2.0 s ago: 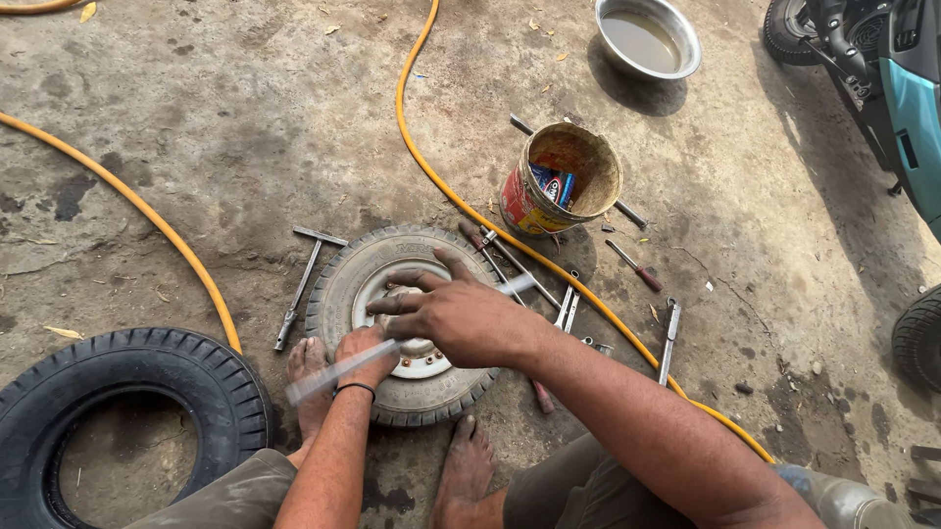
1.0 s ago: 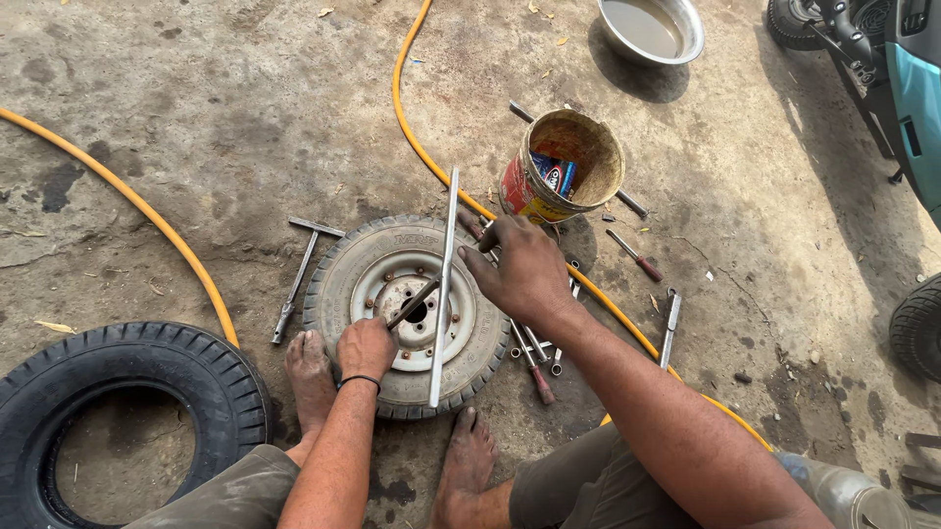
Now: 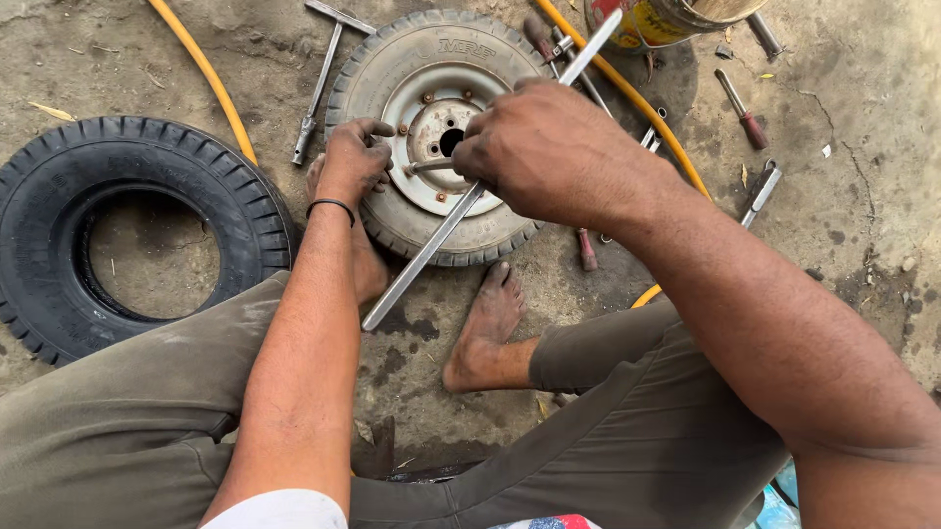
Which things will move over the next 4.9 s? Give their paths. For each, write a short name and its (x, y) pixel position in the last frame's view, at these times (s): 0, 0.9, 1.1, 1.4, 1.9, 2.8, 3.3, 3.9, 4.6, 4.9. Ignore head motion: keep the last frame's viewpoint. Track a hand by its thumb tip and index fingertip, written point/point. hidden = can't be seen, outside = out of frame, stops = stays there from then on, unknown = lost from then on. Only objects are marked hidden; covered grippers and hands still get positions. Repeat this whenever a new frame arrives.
large steel T-handle socket wrench: (479, 188) (513, 40) (475, 49) (396, 67) (423, 37) (436, 45) (449, 76) (416, 79) (407, 44) (468, 65)
left hand: (387, 151)/(393, 136) (411, 181)/(400, 171) (418, 179)/(410, 158) (402, 165)/(393, 142) outside (387, 88)/(347, 93) (466, 143)/(478, 158) (486, 12)/(439, 14) (370, 61)/(324, 97) (437, 112)/(436, 144)
right hand: (485, 158)/(485, 164) (495, 36)/(510, 39) (460, 49)/(475, 51) (407, 84)/(416, 76) (458, 98)/(458, 64) outside outside (409, 211)/(430, 153) (483, 43)/outside outside

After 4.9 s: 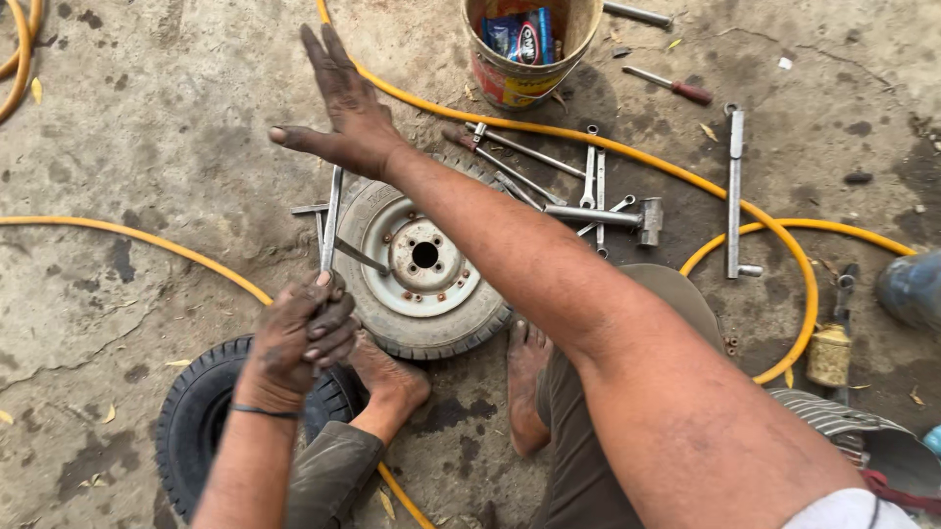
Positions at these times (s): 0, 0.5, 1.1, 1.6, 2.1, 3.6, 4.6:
large steel T-handle socket wrench: (331, 228) (297, 249) (327, 211) (305, 267) (356, 253) (344, 230) (348, 184)
left hand: (325, 270)/(334, 292) (244, 288)/(276, 277) (305, 243)/(282, 264) (318, 304)/(310, 322) (397, 258)/(407, 263) (411, 238)/(421, 249) (314, 165)/(314, 179)
right hand: (277, 148)/(305, 37) (299, 265)/(296, 232) (358, 174)/(372, 174) (297, 229)/(256, 138) (265, 252)/(204, 159) (283, 245)/(252, 137) (382, 170)/(383, 168)

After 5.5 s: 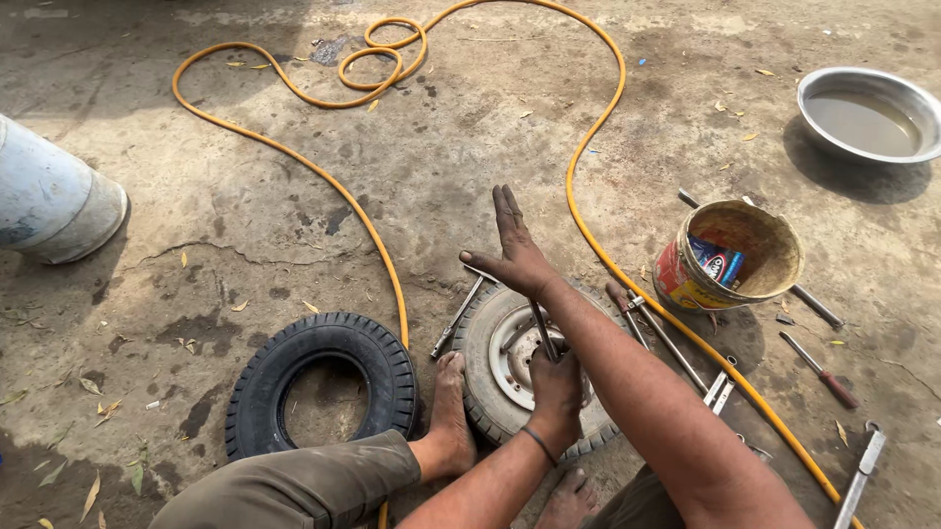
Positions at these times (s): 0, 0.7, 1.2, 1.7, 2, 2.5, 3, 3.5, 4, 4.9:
large steel T-handle socket wrench: (537, 312) (530, 293) (545, 308) (526, 284) (516, 288) (523, 294) (518, 291) (530, 322) (517, 297) (518, 284)
left hand: (580, 346)/(575, 353) (573, 245)/(547, 245) (525, 332)/(515, 327) (526, 336)/(496, 321) (531, 260)/(519, 248) (504, 290)/(471, 293) (494, 329)/(480, 347) (568, 346)/(566, 350) (541, 250)/(516, 252) (496, 301)/(476, 307)
right hand: (474, 251)/(514, 183) (531, 343)/(541, 319) (587, 264)/(577, 224) (510, 279)/(539, 246) (508, 318)/(509, 289) (549, 295)/(549, 274) (531, 274)/(597, 234) (498, 300)/(491, 240) (532, 347)/(531, 326) (512, 256)/(513, 263)

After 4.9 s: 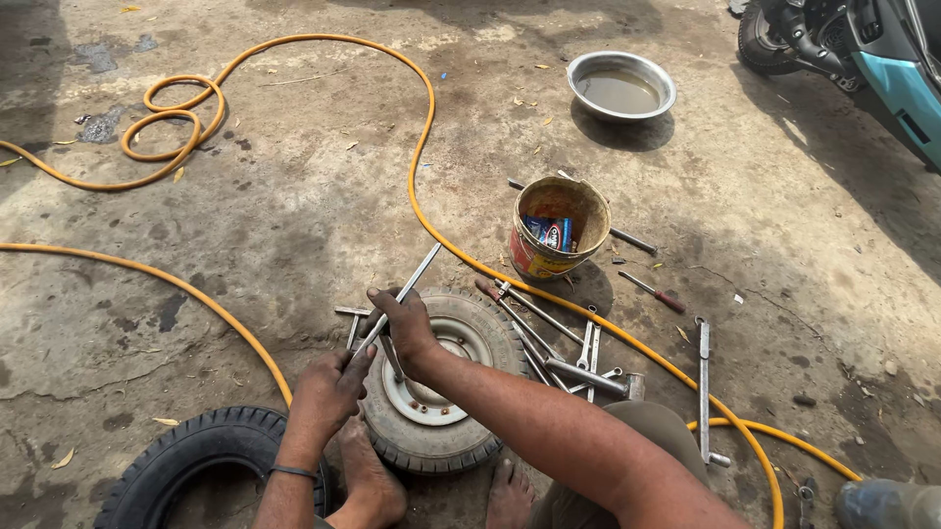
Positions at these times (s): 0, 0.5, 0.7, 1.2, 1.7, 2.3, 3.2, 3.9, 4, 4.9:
large steel T-handle socket wrench: (382, 323) (369, 320) (376, 324) (397, 340) (394, 341) (384, 324) (382, 351) (424, 334) (425, 343) (371, 331)
left hand: (364, 348)/(348, 362) (363, 275)/(356, 279) (360, 279)/(345, 297) (376, 379)/(357, 394) (379, 382)/(356, 382) (370, 338)/(338, 346) (366, 320)/(349, 310) (419, 362)/(426, 328) (433, 359)/(432, 332) (391, 326)/(393, 338)
right hand: (367, 299)/(373, 305) (395, 364)/(390, 329) (412, 351)/(400, 331) (435, 304)/(442, 255) (385, 344)/(396, 290) (406, 299)/(399, 294) (403, 350)/(377, 349) (436, 288)/(441, 248) (404, 304)/(412, 246) (369, 383)/(373, 314)

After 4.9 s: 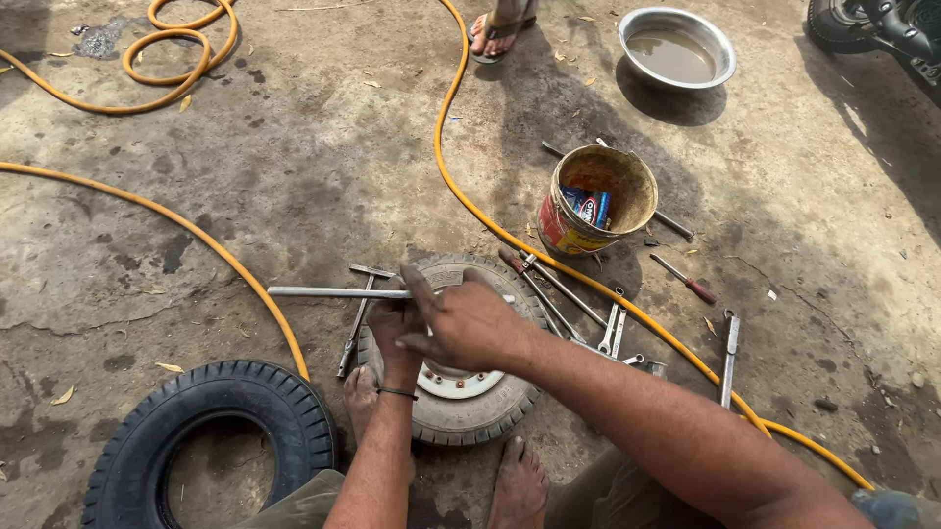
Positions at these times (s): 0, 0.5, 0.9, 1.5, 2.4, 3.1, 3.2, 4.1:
large steel T-handle socket wrench: (397, 294) (445, 310) (415, 316) (452, 301) (453, 340) (455, 292) (456, 288) (417, 303)
left hand: (415, 289)/(416, 301) (461, 351)/(439, 310) (419, 309)/(419, 305) (452, 299)/(442, 282) (390, 330)/(387, 315) (410, 366)/(406, 345) (414, 369)/(407, 338) (421, 364)/(413, 358)
right hand: (398, 351)/(402, 277) (377, 389)/(401, 354) (398, 396)/(422, 373) (385, 324)/(424, 312) (459, 339)/(448, 341) (456, 302)/(464, 297) (456, 298)/(463, 293) (417, 309)/(423, 295)

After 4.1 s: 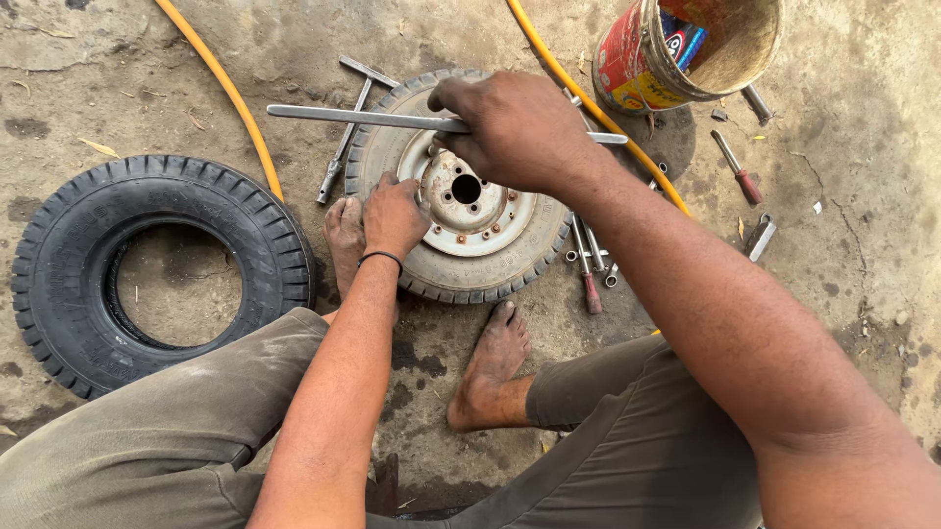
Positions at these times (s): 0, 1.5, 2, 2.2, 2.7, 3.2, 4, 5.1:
large steel T-handle socket wrench: (445, 126) (502, 56) (538, 82) (529, 70) (530, 91) (493, 112) (479, 78) (500, 117)
left hand: (422, 204)/(414, 195) (443, 7)/(401, 28) (497, 136)/(460, 144) (489, 114)/(453, 127) (467, 126)/(433, 125) (462, 187)/(445, 116) (511, 101)/(484, 79) (499, 170)/(489, 125)
right hand: (445, 136)/(455, 117) (541, 95)/(553, 90) unknown

